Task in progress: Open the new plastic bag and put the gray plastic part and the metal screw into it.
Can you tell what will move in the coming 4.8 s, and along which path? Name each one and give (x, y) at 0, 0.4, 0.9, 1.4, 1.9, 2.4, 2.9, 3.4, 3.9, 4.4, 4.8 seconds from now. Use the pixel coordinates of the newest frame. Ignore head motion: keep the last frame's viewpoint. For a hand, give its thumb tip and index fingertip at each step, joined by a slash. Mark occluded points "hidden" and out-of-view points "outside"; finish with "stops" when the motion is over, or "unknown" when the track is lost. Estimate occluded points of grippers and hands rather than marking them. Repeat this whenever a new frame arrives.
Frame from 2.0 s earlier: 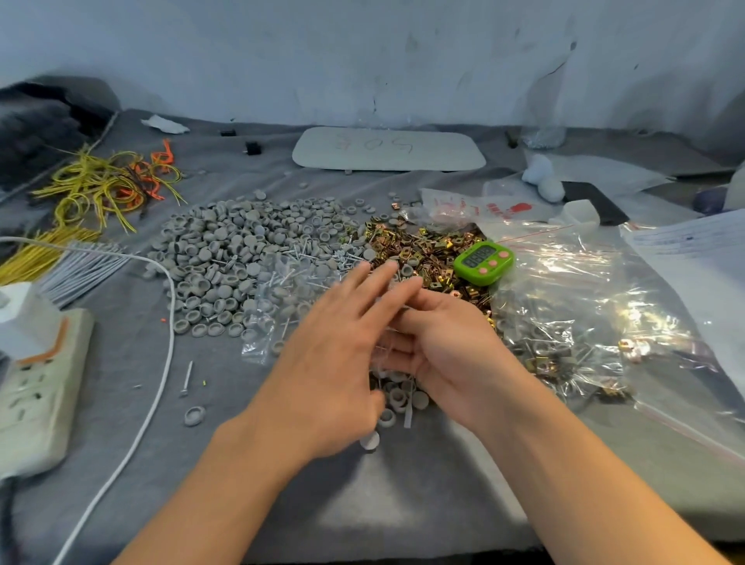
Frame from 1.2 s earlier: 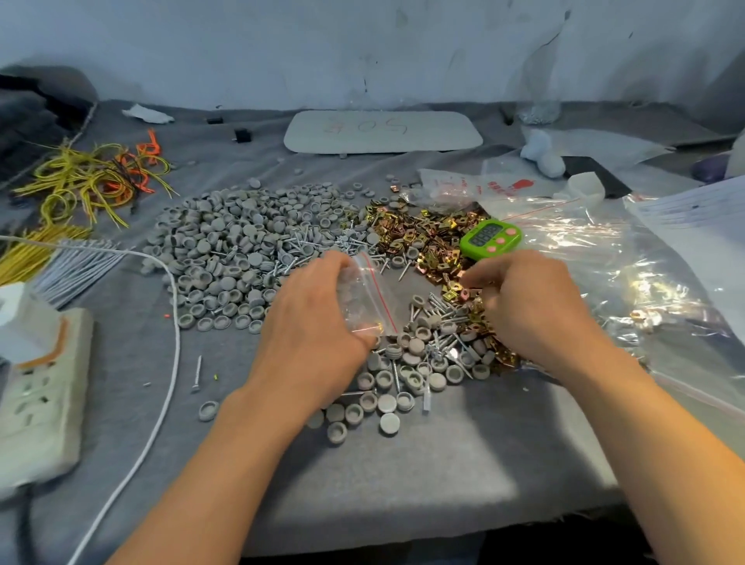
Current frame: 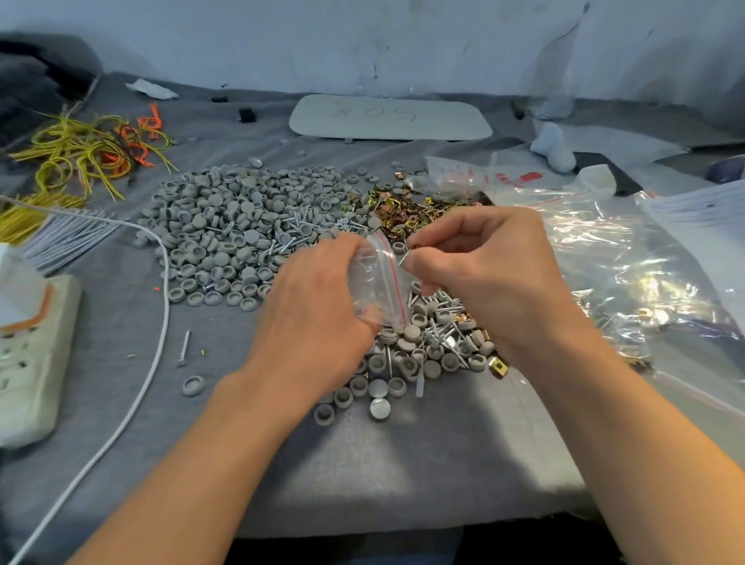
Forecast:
small clear zip bag with red stripe: (376, 282) (360, 282) (361, 297) (345, 281) (343, 286) (332, 277) (339, 279) (348, 278) (342, 281) (347, 292) (356, 299)
left hand: (382, 308)/(370, 256) (397, 326)/(386, 274) (416, 347)/(390, 290) (393, 318)/(370, 255) (345, 316)/(343, 250) (350, 303)/(329, 262) (353, 305)/(339, 254) (357, 305)/(344, 253) (356, 306)/(339, 253) (358, 312)/(340, 261) (367, 325)/(347, 270)
right hand: (408, 264)/(412, 255) (358, 285)/(339, 278) (359, 282)/(337, 295) (348, 293)/(338, 273) (334, 320)/(304, 270) (473, 296)/(435, 274) (473, 290)/(455, 288) (478, 290)/(451, 283) (481, 282)/(461, 275) (440, 272)/(447, 277) (424, 280)/(427, 285)

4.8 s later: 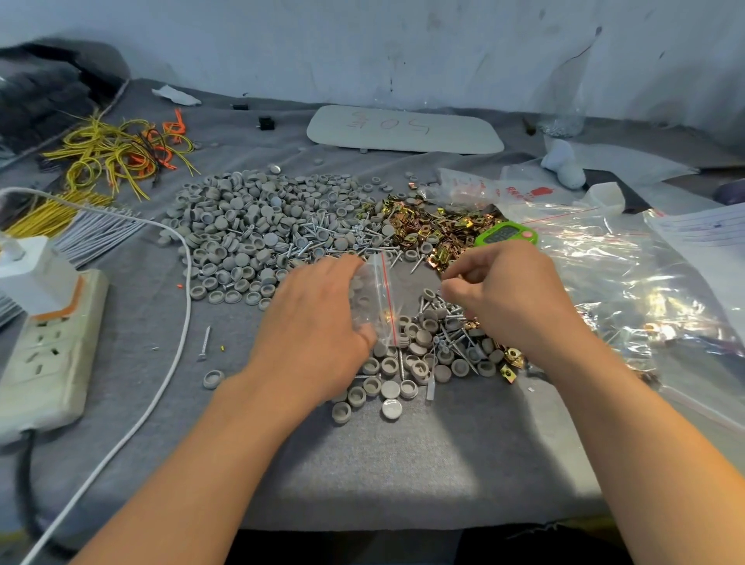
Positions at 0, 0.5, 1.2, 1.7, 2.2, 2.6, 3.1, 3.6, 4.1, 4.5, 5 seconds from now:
small clear zip bag with red stripe: (374, 299) (377, 300) (380, 286) (305, 224) (361, 266) (372, 286) (370, 265) (339, 243) (346, 268) (365, 290) (377, 294)
small brass clip: (389, 314) (389, 314) (389, 314) (389, 314) (389, 314) (388, 314) (386, 313) (385, 312) (404, 273) (401, 279) (408, 288)
small brass clip: hidden (395, 288) (372, 301) (361, 288) (350, 274) (355, 279) (361, 284) (327, 265) hidden hidden hidden
left hand: (383, 324)/(366, 271) (389, 320)/(369, 268) (405, 319)/(397, 272) (336, 262)/(320, 225) (376, 308)/(380, 244) (385, 320)/(388, 248) (396, 317)/(389, 250) (362, 287)/(357, 233) (359, 300)/(355, 243) (369, 316)/(367, 252) (375, 323)/(377, 255)
right hand: (440, 284)/(443, 288) (391, 287)/(395, 287) (391, 255)/(395, 261) (446, 264)/(427, 255) (408, 269)/(366, 245) (388, 261)/(384, 264) (459, 252)/(449, 256) (395, 301)/(375, 302) (414, 278)/(397, 270) (402, 295)/(384, 273) (413, 300)/(405, 287)

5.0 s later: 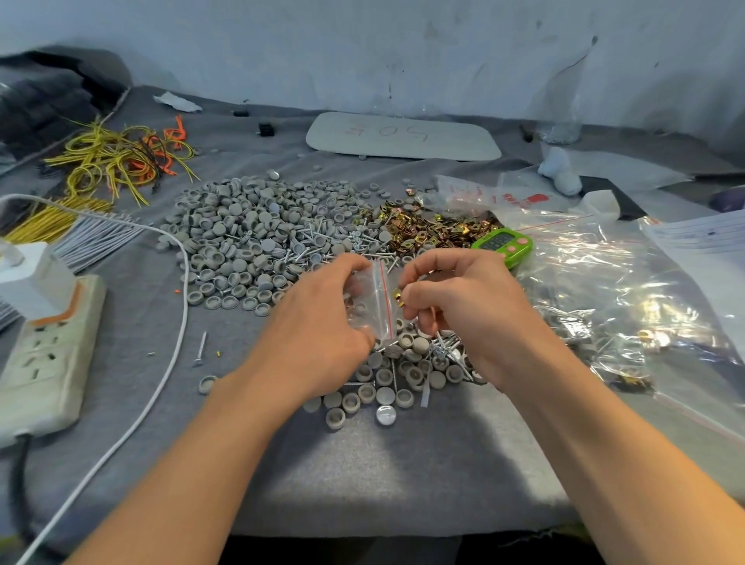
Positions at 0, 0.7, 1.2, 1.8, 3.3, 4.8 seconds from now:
small clear zip bag with red stripe: (370, 302) (380, 305) (385, 300) (387, 301) (350, 274) (302, 243)
small brass clip: (398, 297) (382, 299) (370, 301) hidden (337, 287) hidden
left hand: (369, 331)/(370, 263) (395, 338)/(391, 265) (385, 353)/(401, 229) (425, 337)/(403, 248) (381, 304)/(353, 244) (347, 276)/(330, 240)
right hand: (405, 308)/(397, 296) (384, 308)/(388, 305) (394, 301)/(394, 257) (385, 298)/(373, 292) (476, 287)/(471, 297) (416, 337)/(409, 327)

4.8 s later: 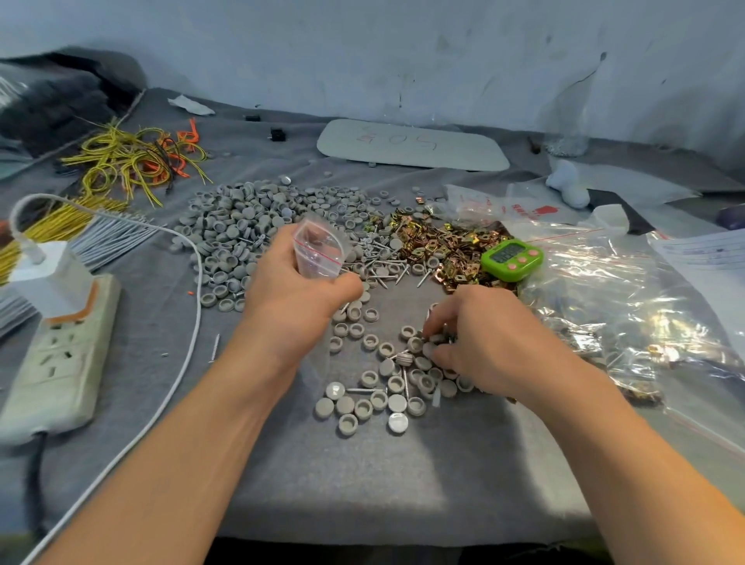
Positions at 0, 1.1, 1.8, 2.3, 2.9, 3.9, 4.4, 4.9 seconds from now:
small clear zip bag with red stripe: (318, 252) (346, 280) (365, 308) (372, 312) (369, 302) (309, 267) (356, 296) (334, 268)
gray plastic cap: hidden hidden hidden (385, 315) (375, 295) hidden hidden hidden
left hand: (362, 286)/(344, 249) (376, 316)/(365, 267) (371, 330)/(369, 287) (388, 341)/(384, 293) (398, 340)/(389, 282) (347, 299)/(325, 247) (380, 336)/(362, 267) (378, 300)/(350, 247)
right hand: (426, 347)/(418, 336) (420, 331)/(395, 315) (387, 284)/(395, 308) (382, 310)/(394, 315) (376, 290)/(379, 299) (369, 348)/(355, 350) (385, 267)/(391, 277) (400, 273)/(395, 285)

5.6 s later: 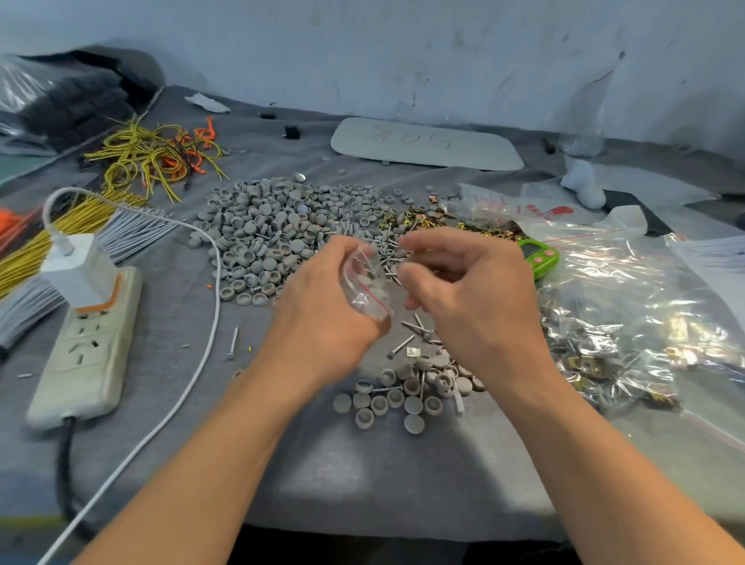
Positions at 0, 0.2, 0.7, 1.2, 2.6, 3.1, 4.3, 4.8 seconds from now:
small clear zip bag with red stripe: (365, 284) (386, 304) (322, 251) (325, 254) (314, 245) (377, 295) (396, 284) (451, 278)
silver metal screw: hidden hidden hidden hidden (438, 347) (423, 340) hidden hidden
left hand: (390, 319)/(374, 258) (414, 331)/(403, 273) (369, 270)/(335, 219) (365, 272)/(335, 218) (360, 265)/(330, 211) (389, 323)/(390, 249) (434, 326)/(410, 238) (398, 260)/(398, 265)
right hand: (402, 269)/(397, 244) (379, 297)/(375, 272) (460, 335)/(443, 340) (404, 355)/(395, 359) (455, 333)/(437, 341) (439, 333)/(436, 340) (415, 269)/(417, 298) (466, 256)/(440, 255)

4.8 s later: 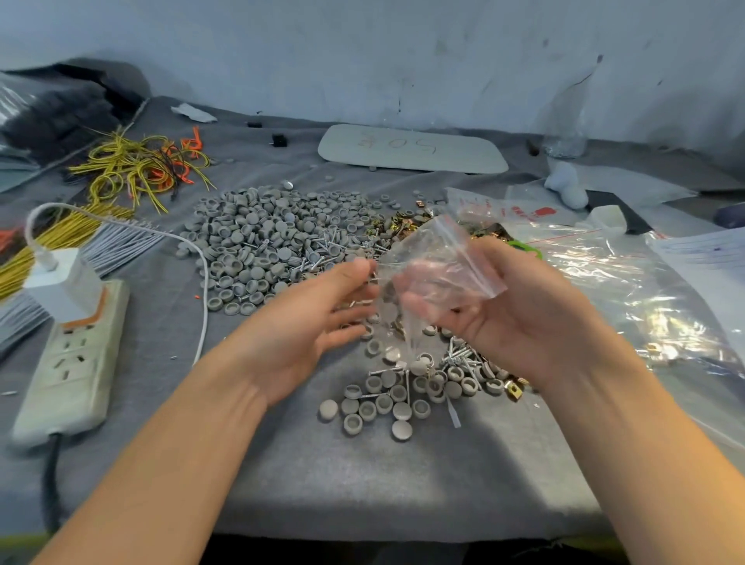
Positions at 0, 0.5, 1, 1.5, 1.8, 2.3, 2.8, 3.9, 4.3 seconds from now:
small clear zip bag with red stripe: (433, 280) (409, 263) (396, 270) (406, 273) (406, 273) (362, 280) (322, 278) (310, 243) (357, 328)
small brass clip: hidden hidden (391, 319) (406, 336) (405, 338) (370, 340) hidden hidden hidden
small brass clip: hidden hidden (364, 312) (373, 331) (361, 336) (340, 346) hidden hidden hidden
gray plastic cap: hidden hidden (372, 282) (369, 307) (367, 323) (382, 326) hidden hidden hidden
silver metal screw: hidden (380, 308) (401, 288) (385, 300) (374, 307) (357, 320) hidden hidden hidden
left hand: (380, 264)/(382, 268) (372, 322)/(370, 272) (340, 265)/(372, 273) (367, 328)/(380, 279) (382, 301)/(387, 279) (360, 279)/(370, 273) (336, 268)/(326, 262) (287, 217)/(287, 246) (347, 305)/(350, 322)
right hand: (446, 258)/(422, 257) (490, 228)/(421, 264) (402, 301)/(401, 289) (390, 305)/(392, 300) (391, 308)/(394, 299) (382, 294)/(359, 294) (382, 262)/(378, 287) (404, 271)/(394, 275) (414, 315)/(410, 320)

